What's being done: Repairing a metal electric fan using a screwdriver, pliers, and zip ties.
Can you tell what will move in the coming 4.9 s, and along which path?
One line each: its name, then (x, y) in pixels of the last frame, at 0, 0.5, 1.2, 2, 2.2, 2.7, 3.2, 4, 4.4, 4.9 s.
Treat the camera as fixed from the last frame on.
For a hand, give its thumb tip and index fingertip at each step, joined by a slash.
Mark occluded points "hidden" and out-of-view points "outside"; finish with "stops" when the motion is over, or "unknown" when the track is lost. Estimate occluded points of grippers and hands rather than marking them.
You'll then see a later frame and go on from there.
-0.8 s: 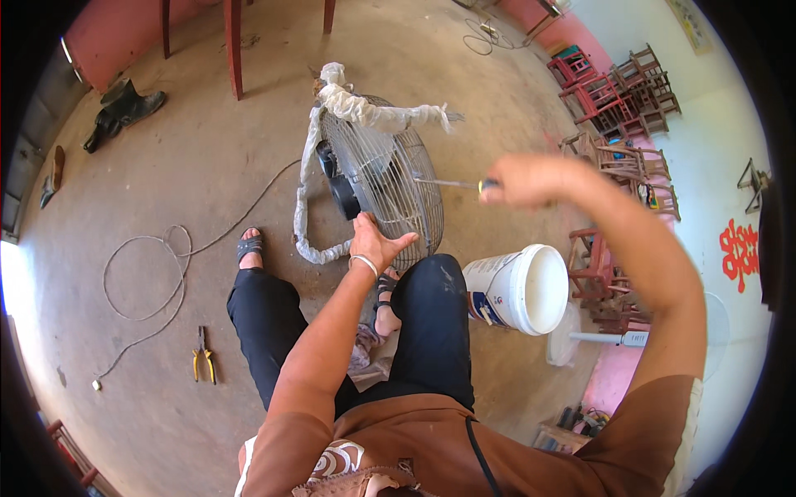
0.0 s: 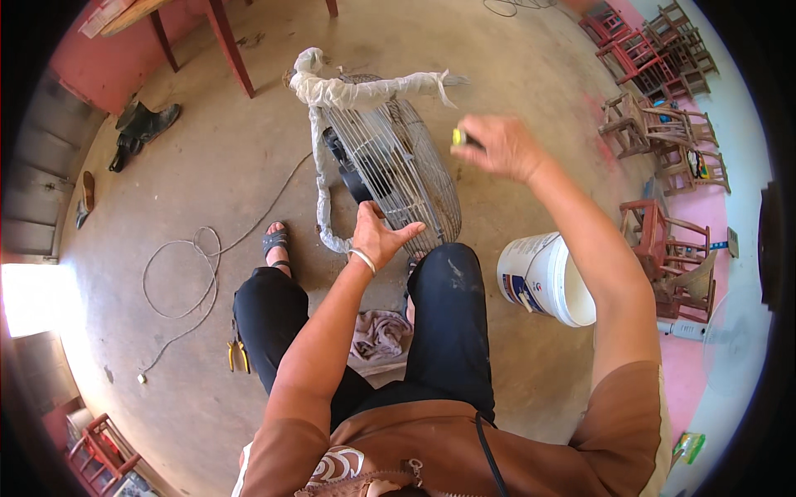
metal cage fan with white-wrapped stand: (388, 164) (392, 158) (388, 166) (393, 165) (389, 163) (388, 167) (390, 169) (390, 161) (386, 155) (391, 140)
long screwdriver with yellow and black handle: (455, 137) (431, 149) (429, 191) (449, 148) (436, 176) (482, 261) (452, 278) (429, 251) (435, 240) (440, 220)
left hand: (424, 228)/(378, 209) (423, 229)/(378, 209) (425, 224)/(379, 207) (429, 229)/(384, 208) (429, 228)/(384, 205) (424, 223)/(377, 204) (402, 201)/(350, 180) (401, 130)/(333, 136) (398, 126)/(326, 133) (390, 123)/(344, 129)
right hand: (459, 152)/(470, 135) (449, 167)/(464, 146) (445, 168)/(461, 146) (456, 177)/(468, 157) (449, 167)/(463, 148) (486, 286)/(497, 286) (456, 299)/(460, 301) (429, 266)/(435, 265) (433, 255)/(442, 251) (432, 237)/(442, 235)

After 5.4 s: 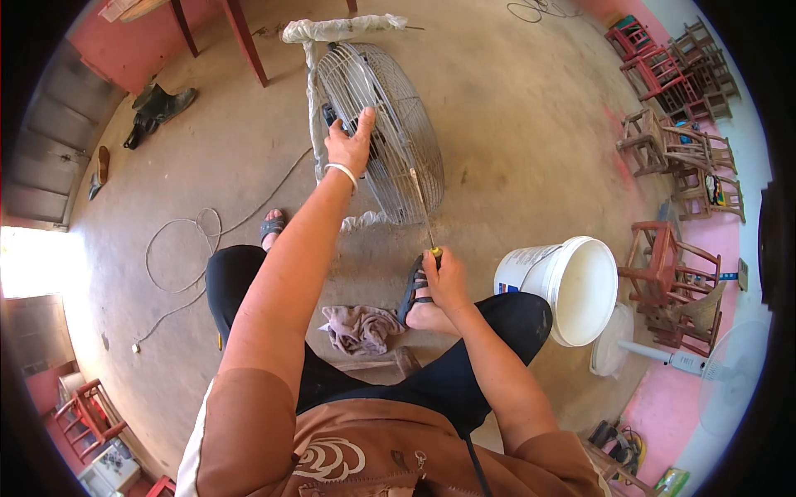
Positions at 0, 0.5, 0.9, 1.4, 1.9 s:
left hand: (374, 114)/(341, 126) (363, 121)/(339, 140) (370, 132)/(347, 153) (354, 134)/(337, 156) (367, 156)/(343, 167)
right hand: (426, 253)/(434, 256) (417, 241)/(426, 245) (423, 240)/(428, 245) (437, 237)/(451, 241) (431, 235)/(440, 240)

